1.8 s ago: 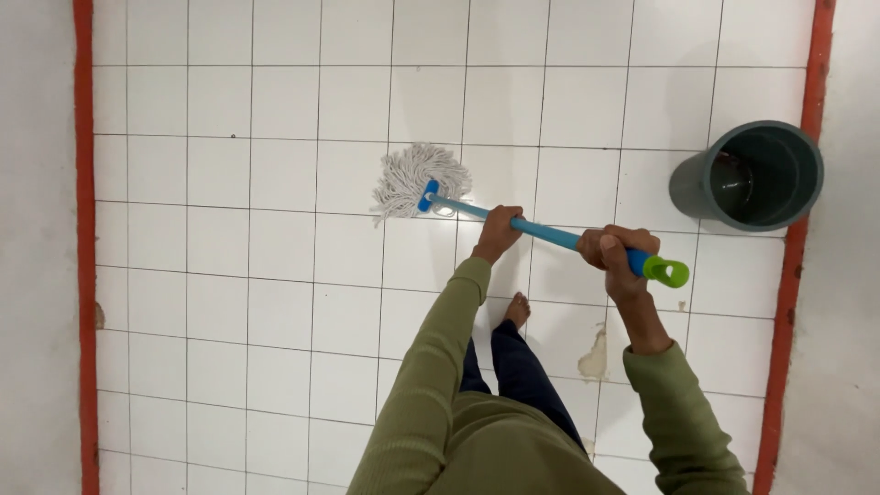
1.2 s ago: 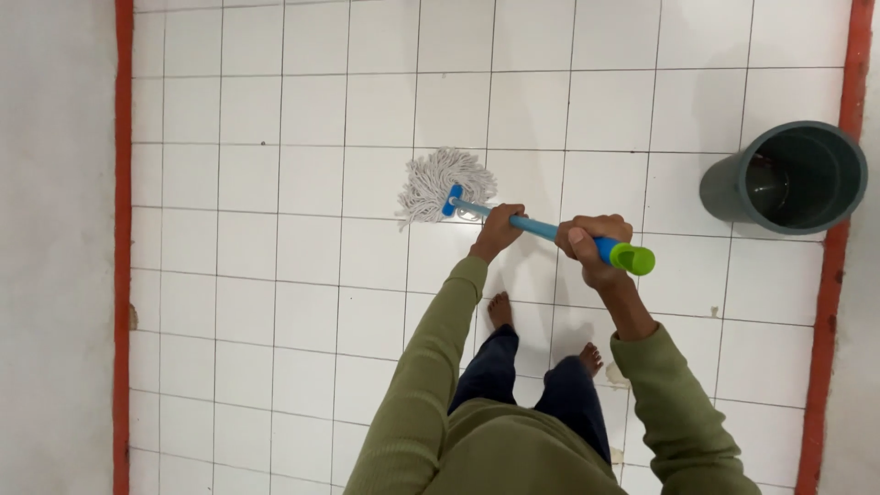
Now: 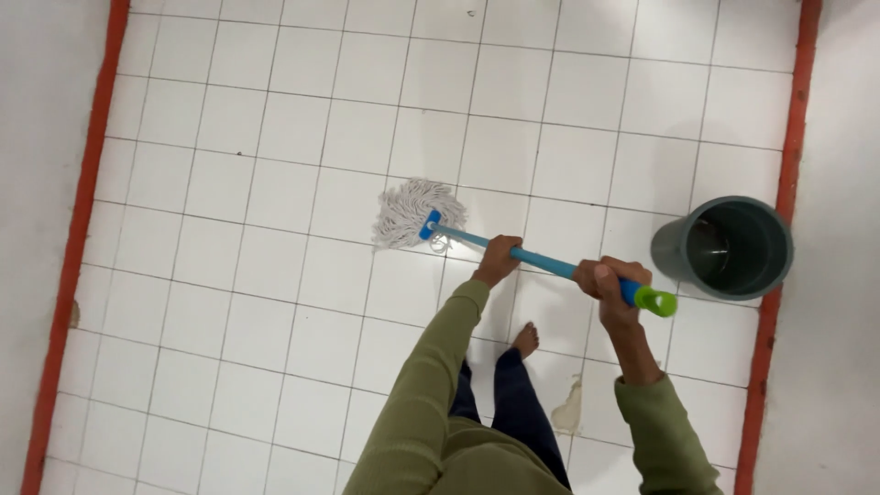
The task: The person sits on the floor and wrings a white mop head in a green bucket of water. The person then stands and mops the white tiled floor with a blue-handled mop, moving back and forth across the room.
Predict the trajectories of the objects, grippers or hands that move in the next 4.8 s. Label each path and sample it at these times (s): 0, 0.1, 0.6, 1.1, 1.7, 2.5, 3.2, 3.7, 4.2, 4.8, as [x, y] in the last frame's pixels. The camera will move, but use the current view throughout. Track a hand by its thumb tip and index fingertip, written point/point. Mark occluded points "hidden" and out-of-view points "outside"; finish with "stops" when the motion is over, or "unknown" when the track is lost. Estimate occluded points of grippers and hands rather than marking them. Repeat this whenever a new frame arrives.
blue-handled string mop: [483, 242] [506, 232] [627, 218] [506, 252] [402, 262] [479, 256] [468, 237] [507, 236] [464, 223] [442, 233]
left hand: [524, 253]/[520, 251] [546, 249]/[541, 248] [652, 250]/[647, 251] [545, 274]/[546, 270] [452, 267]/[450, 264] [525, 283]/[523, 281] [507, 257]/[509, 242] [537, 269]/[546, 265] [497, 248]/[495, 242] [480, 252]/[475, 253]
right hand: [600, 259]/[607, 295] [635, 254]/[641, 293] [753, 264]/[728, 294] [651, 282]/[645, 316] [471, 269]/[485, 303] [595, 313]/[600, 341] [553, 301]/[540, 308] [628, 318]/[619, 340] [534, 282]/[525, 303] [498, 301]/[492, 305]

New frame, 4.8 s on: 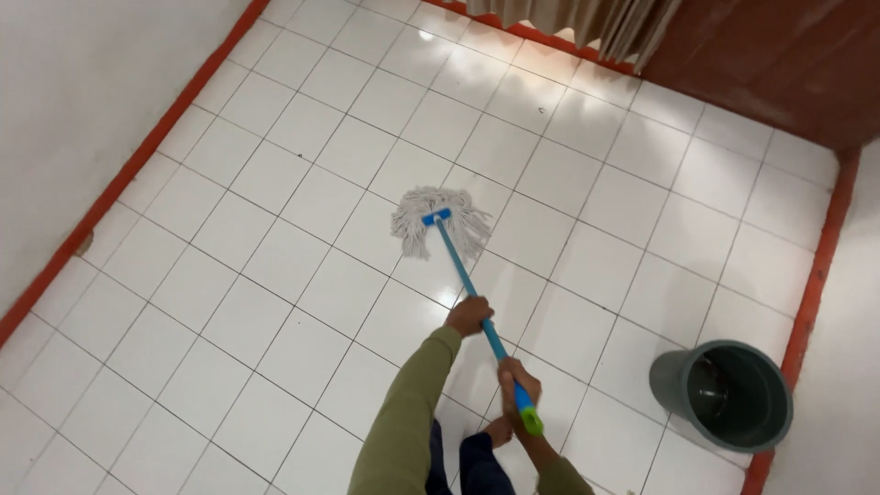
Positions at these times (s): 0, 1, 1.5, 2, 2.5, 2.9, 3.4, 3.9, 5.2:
blue-handled string mop: [469, 286] [420, 248] [424, 304] [405, 264] [425, 340] [394, 310] [320, 227] [296, 284] [212, 199]
left hand: [494, 317]/[489, 317] [459, 287]/[458, 280] [463, 356]/[470, 356] [440, 301]/[446, 293] [472, 381]/[479, 379] [441, 353]/[440, 353] [375, 255]/[372, 259] [367, 320]/[366, 320] [282, 235]/[275, 234]
right hand: [505, 367]/[497, 369] [443, 305]/[435, 324] [457, 388]/[448, 393] [427, 325]/[419, 345] [472, 423]/[476, 447] [427, 392]/[426, 414] [326, 267]/[330, 290] [291, 335]/[303, 360] [195, 219]/[196, 245]

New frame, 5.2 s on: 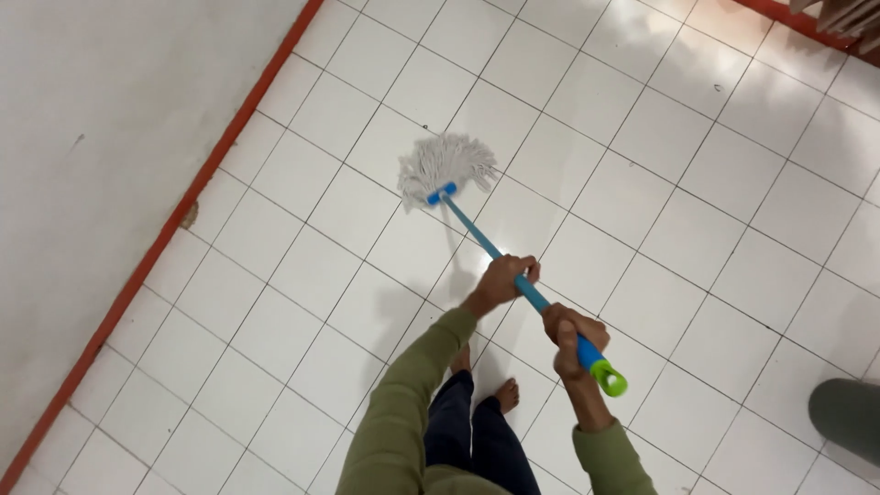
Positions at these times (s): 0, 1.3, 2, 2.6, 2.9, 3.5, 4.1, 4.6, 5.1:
blue-handled string mop: [492, 250] [387, 195] [370, 305] [326, 185] [297, 175] [247, 284] [198, 192] [154, 180] [201, 226]
left hand: [538, 282]/[531, 281] [439, 225]/[433, 223] [432, 336]/[425, 339] [380, 225]/[378, 222] [358, 208]/[350, 207] [324, 309]/[317, 315] [269, 229]/[263, 228] [231, 208]/[225, 203] [283, 253]/[280, 248]
right hand: [564, 318]/[550, 346] [434, 237]/[429, 259] [385, 408]/[393, 424] [349, 240]/[346, 260] [314, 218]/[310, 240] [216, 353]/[238, 373] [183, 244]/[193, 262] [142, 203]/[152, 229] [168, 275]/[171, 289]

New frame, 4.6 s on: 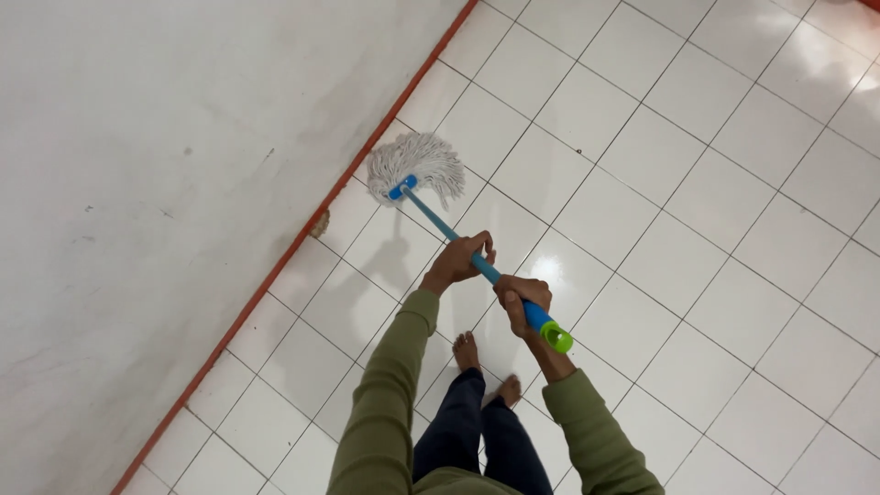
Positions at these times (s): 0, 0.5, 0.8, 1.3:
blue-handled string mop: [451, 235] [522, 296] [538, 316] [458, 271]
left hand: [495, 260]/[487, 254] [555, 314]/[553, 310] [580, 333]/[559, 335] [497, 299]/[486, 304]
right hand: [508, 283]/[503, 308] [606, 391]/[588, 400] [686, 457]/[678, 459] [559, 405]/[541, 406]

